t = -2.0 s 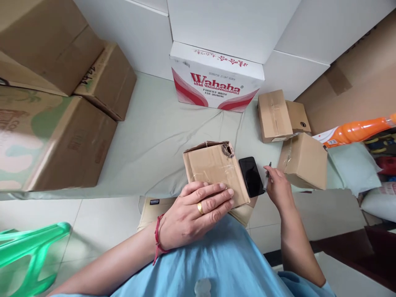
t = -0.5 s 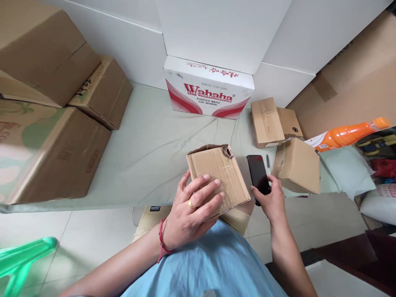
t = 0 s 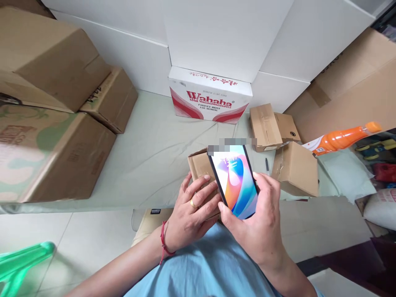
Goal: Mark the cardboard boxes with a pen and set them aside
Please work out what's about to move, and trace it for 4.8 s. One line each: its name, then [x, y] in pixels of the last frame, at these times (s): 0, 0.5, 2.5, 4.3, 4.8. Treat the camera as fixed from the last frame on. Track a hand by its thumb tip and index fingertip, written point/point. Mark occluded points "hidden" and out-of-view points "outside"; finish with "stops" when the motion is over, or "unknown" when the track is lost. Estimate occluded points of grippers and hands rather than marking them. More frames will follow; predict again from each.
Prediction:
small plain cardboard box: [203, 169] [193, 174] [295, 117] [294, 121] [294, 121]
long plain cardboard box: [49, 58] [49, 58] [49, 58] hidden [165, 182]
black smartphone: [234, 181] [266, 171] [235, 179] stops
left hand: [219, 209]/[223, 196] [176, 205]/[184, 193] [162, 188]/[163, 186] unknown
right hand: [225, 198]/[249, 171] [250, 184]/[270, 169] [286, 125]/[305, 119] [246, 204]/[242, 203] [233, 199]/[235, 185]

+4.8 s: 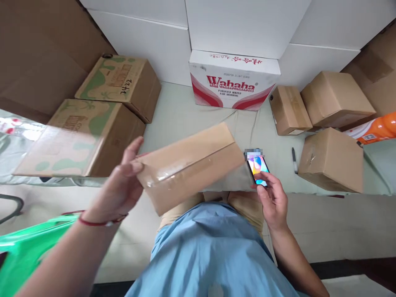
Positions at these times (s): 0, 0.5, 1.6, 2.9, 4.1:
long plain cardboard box: [189, 167] [209, 180] [197, 175] [194, 160] [185, 163]
left hand: [142, 155]/[143, 139] [147, 172]/[168, 164] [145, 168]/[166, 172] [159, 194]/[139, 181] [167, 191]/[144, 174]
right hand: [257, 187]/[258, 174] [249, 173]/[243, 169] [229, 191]/[235, 165] [232, 174]/[230, 169] [235, 178]/[228, 181]

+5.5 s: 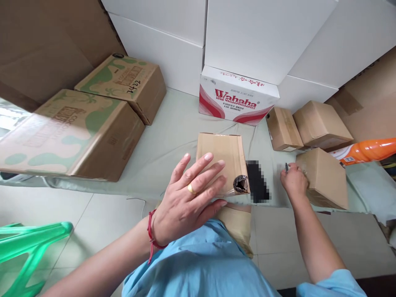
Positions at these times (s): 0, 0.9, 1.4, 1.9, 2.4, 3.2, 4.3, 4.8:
long plain cardboard box: [222, 163] [224, 161] [224, 160] [224, 160] [224, 159] [224, 159] [224, 159] [199, 164]
black and clear pen: [286, 168] [301, 163] [299, 192] [292, 199] [286, 194] [299, 200] [314, 198] [280, 186]
left hand: [223, 198]/[226, 181] [232, 191]/[230, 177] [234, 188]/[234, 176] [234, 188]/[233, 176] [235, 188]/[235, 175] [234, 188]/[233, 177] [235, 189]/[232, 176] [195, 194]/[198, 179]
right hand: [284, 170]/[289, 165] [295, 165]/[295, 161] [282, 183]/[278, 177] [261, 182]/[259, 179] [256, 179]/[255, 178] [268, 187]/[264, 186] [287, 183]/[283, 182] [283, 188]/[275, 180]

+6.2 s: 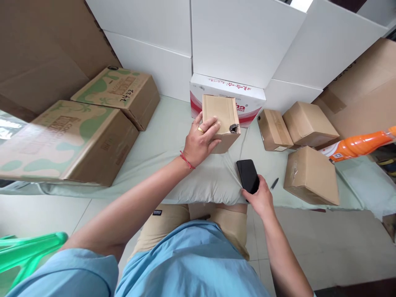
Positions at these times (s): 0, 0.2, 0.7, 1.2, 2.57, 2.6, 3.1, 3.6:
long plain cardboard box: [221, 122] [221, 122] [219, 115] [218, 119] [172, 124] [171, 124] [172, 128] [170, 134]
black smartphone: [248, 177] [252, 171] [242, 149] [245, 156] [237, 182] stops
left hand: [221, 140]/[220, 125] [221, 141]/[220, 125] [219, 139]/[223, 128] [218, 143]/[220, 131] [154, 135]/[151, 135] [151, 135]/[149, 135] [141, 141]/[160, 145] [159, 143]/[160, 148]
right hand: [243, 188]/[256, 175] [243, 184]/[261, 170] [222, 168]/[253, 147] [227, 173]/[259, 154] [205, 128]/[204, 131] [206, 128]/[204, 133] unknown

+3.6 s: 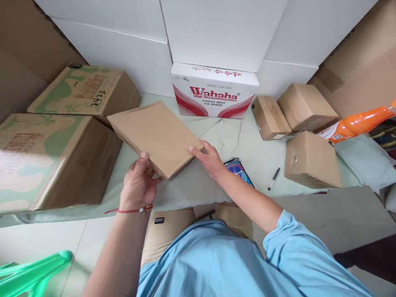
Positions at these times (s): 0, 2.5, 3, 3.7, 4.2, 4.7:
long plain cardboard box: [157, 138] [282, 104] stops
green-patterned cardboard box: [56, 162] hidden hidden [164, 151] [174, 153] [198, 162]
black smartphone: [239, 173] [239, 173] [240, 181] [252, 173] [255, 172] [255, 172]
right hand: [187, 145]/[189, 142] [282, 175]/[285, 182] [236, 194]/[252, 173] [250, 184]/[263, 165] [222, 173]/[223, 158] [225, 157]/[219, 154]

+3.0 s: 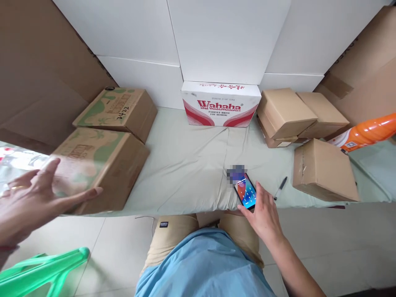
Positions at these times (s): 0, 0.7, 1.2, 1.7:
green-patterned cardboard box: hidden [174, 157] [182, 159] [200, 168]
black smartphone: [244, 188] [257, 181] stops
right hand: [240, 202]/[257, 181] [256, 193]/[270, 173] [225, 179]/[228, 165] [229, 163]/[223, 161]

